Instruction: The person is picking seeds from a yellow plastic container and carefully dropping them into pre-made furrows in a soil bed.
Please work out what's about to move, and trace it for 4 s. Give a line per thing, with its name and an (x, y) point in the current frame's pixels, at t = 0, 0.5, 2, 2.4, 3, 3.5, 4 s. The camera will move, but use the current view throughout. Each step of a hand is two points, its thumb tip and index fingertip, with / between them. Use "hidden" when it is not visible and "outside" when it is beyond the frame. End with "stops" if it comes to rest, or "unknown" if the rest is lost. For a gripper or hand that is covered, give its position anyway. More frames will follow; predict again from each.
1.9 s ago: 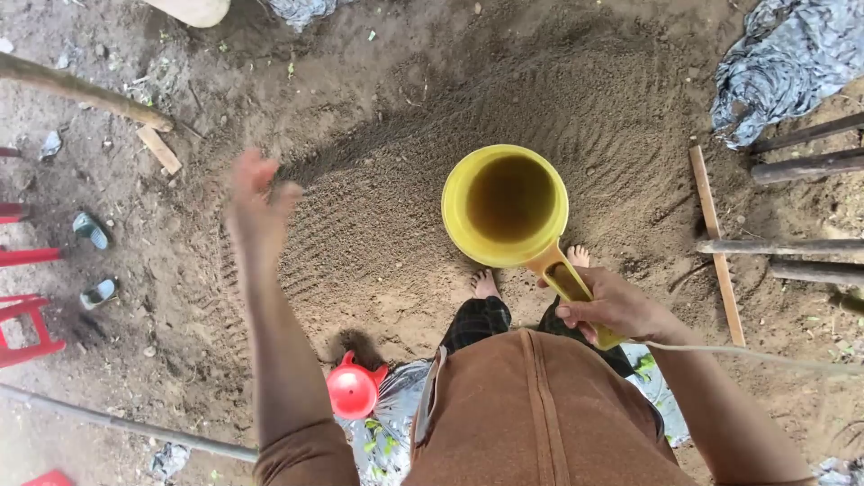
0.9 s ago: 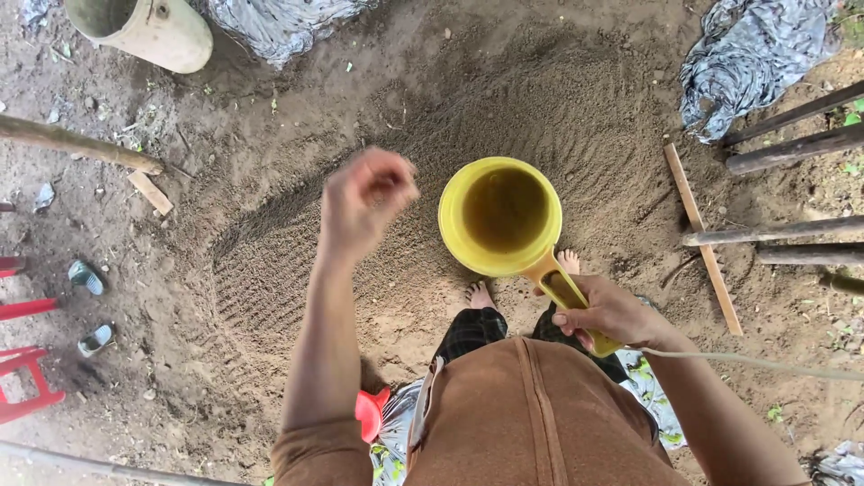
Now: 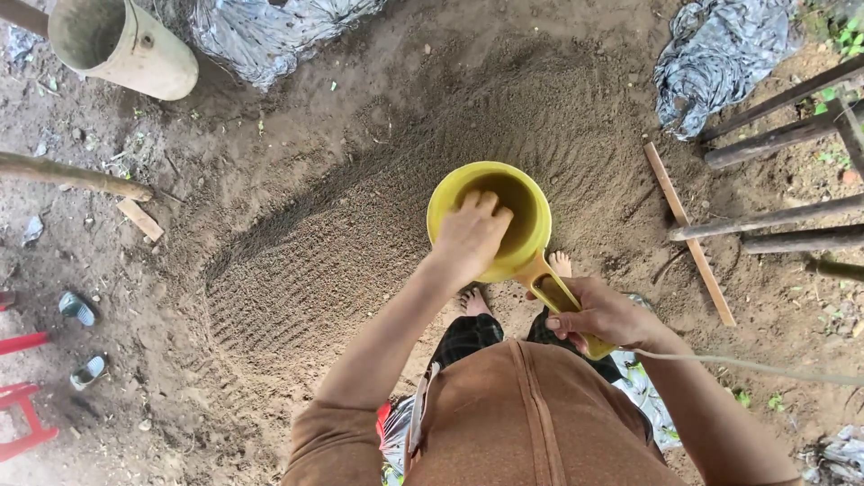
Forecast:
yellow plastic scoop with handle: (502, 240) (525, 219) (565, 219) (568, 218) (583, 188) (642, 152) (652, 156)
left hand: (487, 233)/(504, 219) (378, 175)/(369, 143) (420, 168)/(415, 149) (553, 221)/(571, 193) (578, 197)/(602, 138) (453, 134)/(438, 108) (609, 171)/(621, 161)
right hand: (548, 328)/(554, 323) (569, 324)/(567, 320) (592, 332)/(595, 333) (592, 327)/(595, 327) (626, 297)/(629, 293) (690, 261)/(682, 258) (710, 246)/(708, 245)

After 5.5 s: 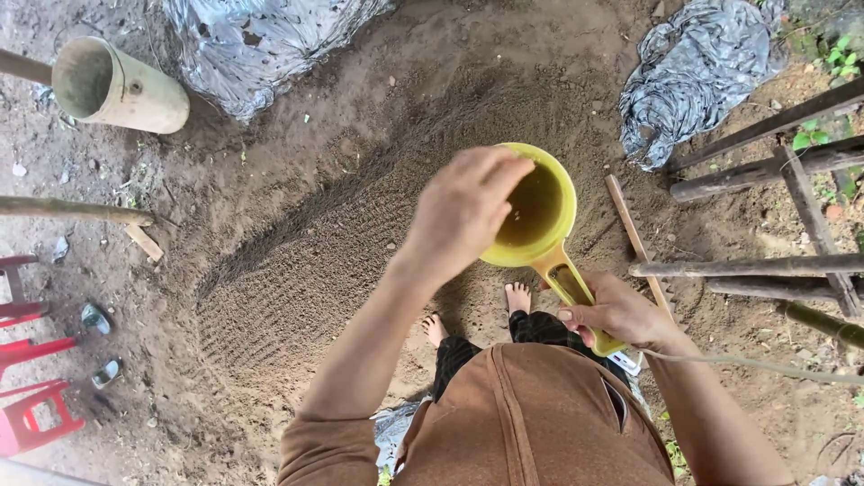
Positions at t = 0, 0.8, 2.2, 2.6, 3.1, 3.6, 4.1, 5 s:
yellow plastic scoop with handle: (524, 219) (517, 207) (347, 260) (325, 268) (321, 285) (351, 276) (360, 273) (355, 287)
left hand: (493, 198)/(529, 164) (504, 289)/(506, 263) (381, 307)/(383, 302) (355, 317)/(363, 309) (351, 331)/(355, 325) (379, 327)/(379, 321) (387, 324)/(386, 320) (381, 336)/(381, 328)
right hand: (562, 319)/(560, 316) (558, 308)/(559, 305) (368, 273)/(356, 262) (248, 189)/(236, 190) (327, 251)/(300, 241) (374, 276)/(373, 272) (373, 289)/(351, 276) (423, 127)/(390, 101)

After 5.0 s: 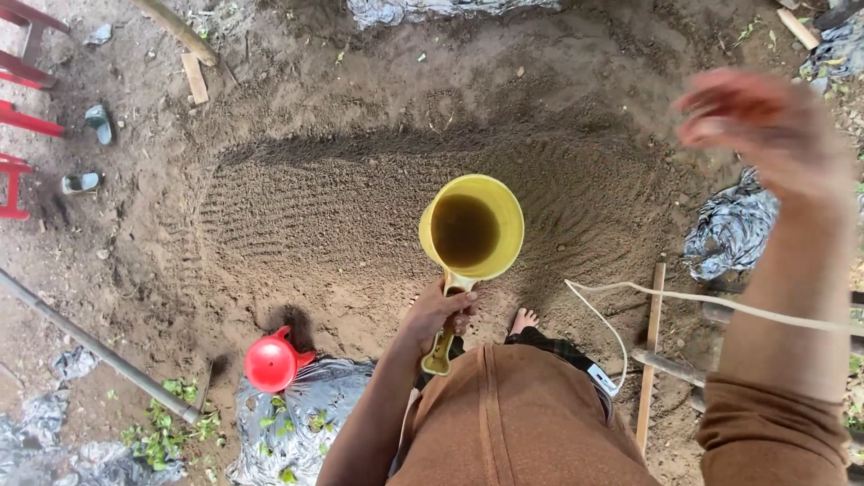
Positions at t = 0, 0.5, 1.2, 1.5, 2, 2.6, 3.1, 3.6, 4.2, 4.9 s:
yellow plastic scoop with handle: (470, 238) (480, 244) (397, 224) (361, 239) (381, 241) (386, 251) (413, 261) (441, 270) (434, 272) (454, 279)
left hand: (475, 295)/(470, 288) (486, 300)/(481, 297) (403, 287)/(404, 281) (368, 292)/(371, 288) (385, 296)/(386, 293) (387, 309)/(388, 301) (412, 319)/(413, 311) (439, 331)/(436, 325) (428, 328)/(431, 323) (459, 338)/(454, 333)
right hand: (708, 135)/(692, 94) (478, 240)/(479, 228) (484, 160)/(474, 130) (416, 171)/(395, 135) (392, 260)/(391, 253) (438, 221)/(427, 219) (502, 233)/(499, 194) (447, 291)/(443, 280) (621, 203)/(626, 174) (459, 290)/(454, 276)

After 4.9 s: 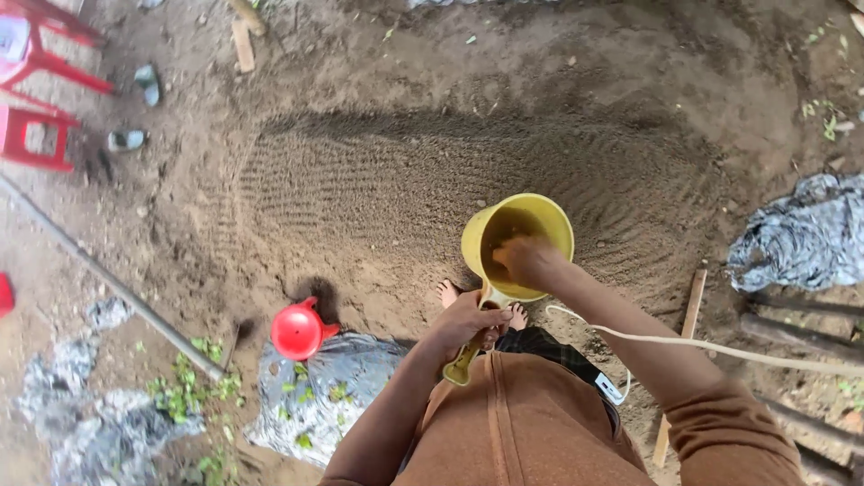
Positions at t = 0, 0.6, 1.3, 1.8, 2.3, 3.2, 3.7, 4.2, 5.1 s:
yellow plastic scoop with handle: (509, 255) (479, 265) (498, 263) (457, 263) (380, 255) (328, 261) (327, 243) (304, 256) (264, 259)
left hand: (511, 314)/(504, 310) (493, 319)/(489, 321) (510, 315)/(502, 323) (475, 316)/(470, 318) (397, 307)/(395, 310) (348, 308)/(350, 309) (339, 295)/(343, 294) (315, 303)/(319, 304) (286, 305)/(291, 299)
right hand: (504, 271)/(498, 257) (796, 141)/(758, 118) (557, 239)/(545, 219) (463, 284)/(465, 280) (350, 235)/(329, 215) (355, 264)/(353, 260) (260, 215)/(235, 193) (330, 144)/(313, 121) (129, 158)/(133, 161)

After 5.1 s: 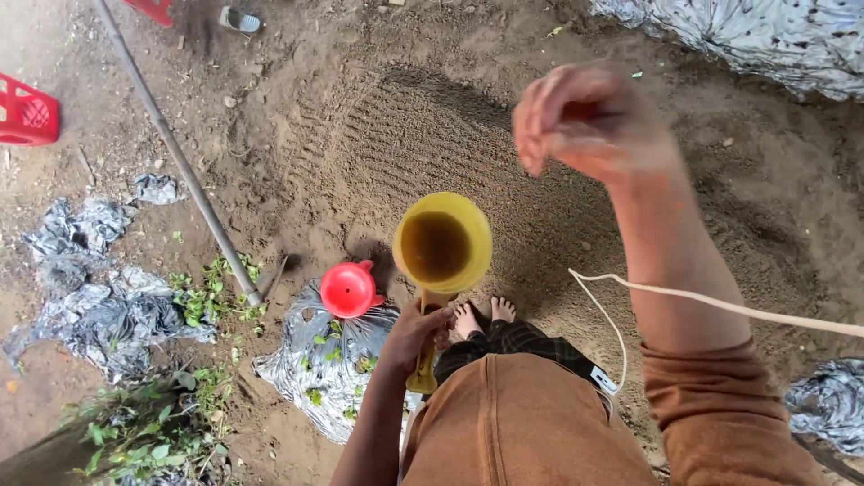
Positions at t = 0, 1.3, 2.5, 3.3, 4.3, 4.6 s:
yellow plastic scoop with handle: (441, 252) (465, 238) (491, 246) (464, 250) (344, 197) (290, 193)
left hand: (453, 312)/(452, 304) (477, 299)/(472, 296) (496, 312)/(490, 309) (478, 302)/(472, 303) (359, 246)/(358, 245) (308, 239)/(306, 241)
right hand: (505, 157)/(508, 162) (472, 253)/(445, 229) (492, 276)/(489, 262) (561, 215)/(548, 197) (309, 30)/(311, 38) (291, 90)/(281, 77)

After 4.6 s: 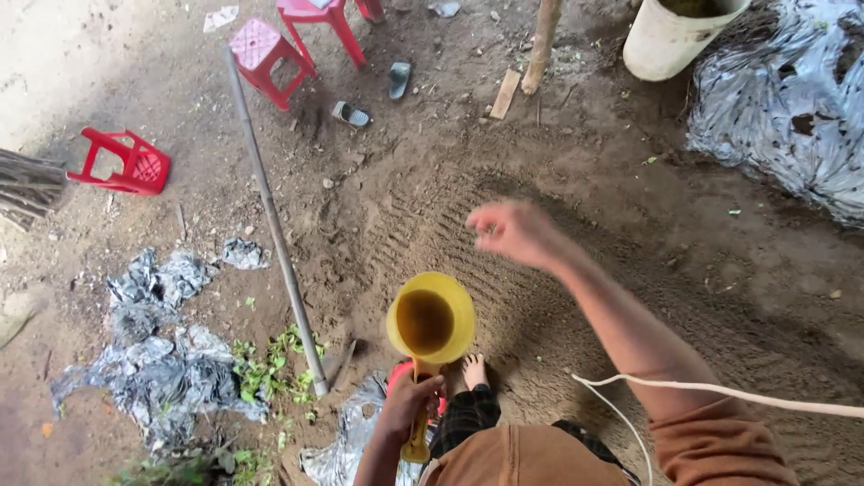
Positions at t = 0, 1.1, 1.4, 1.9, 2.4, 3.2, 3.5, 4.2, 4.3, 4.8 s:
yellow plastic scoop with handle: (429, 327) (374, 290) (383, 298) (415, 287) (366, 306) (418, 290) (389, 295) (419, 290) (430, 288) (410, 294)
left hand: (445, 381)/(440, 382) (385, 342)/(384, 338) (395, 349)/(395, 349) (424, 341)/(422, 338) (383, 358)/(382, 353) (424, 347)/(425, 346) (400, 350)/(399, 343) (428, 346)/(427, 343) (434, 344)/(432, 341) (418, 345)/(417, 344)
right hand: (476, 249)/(465, 233) (443, 153)/(441, 156) (412, 240)/(406, 233) (423, 306)/(427, 300) (404, 230)/(401, 227) (426, 307)/(408, 294) (400, 147)/(397, 147) (429, 298)/(432, 298) (435, 308)/(443, 309) (444, 149)/(442, 147)

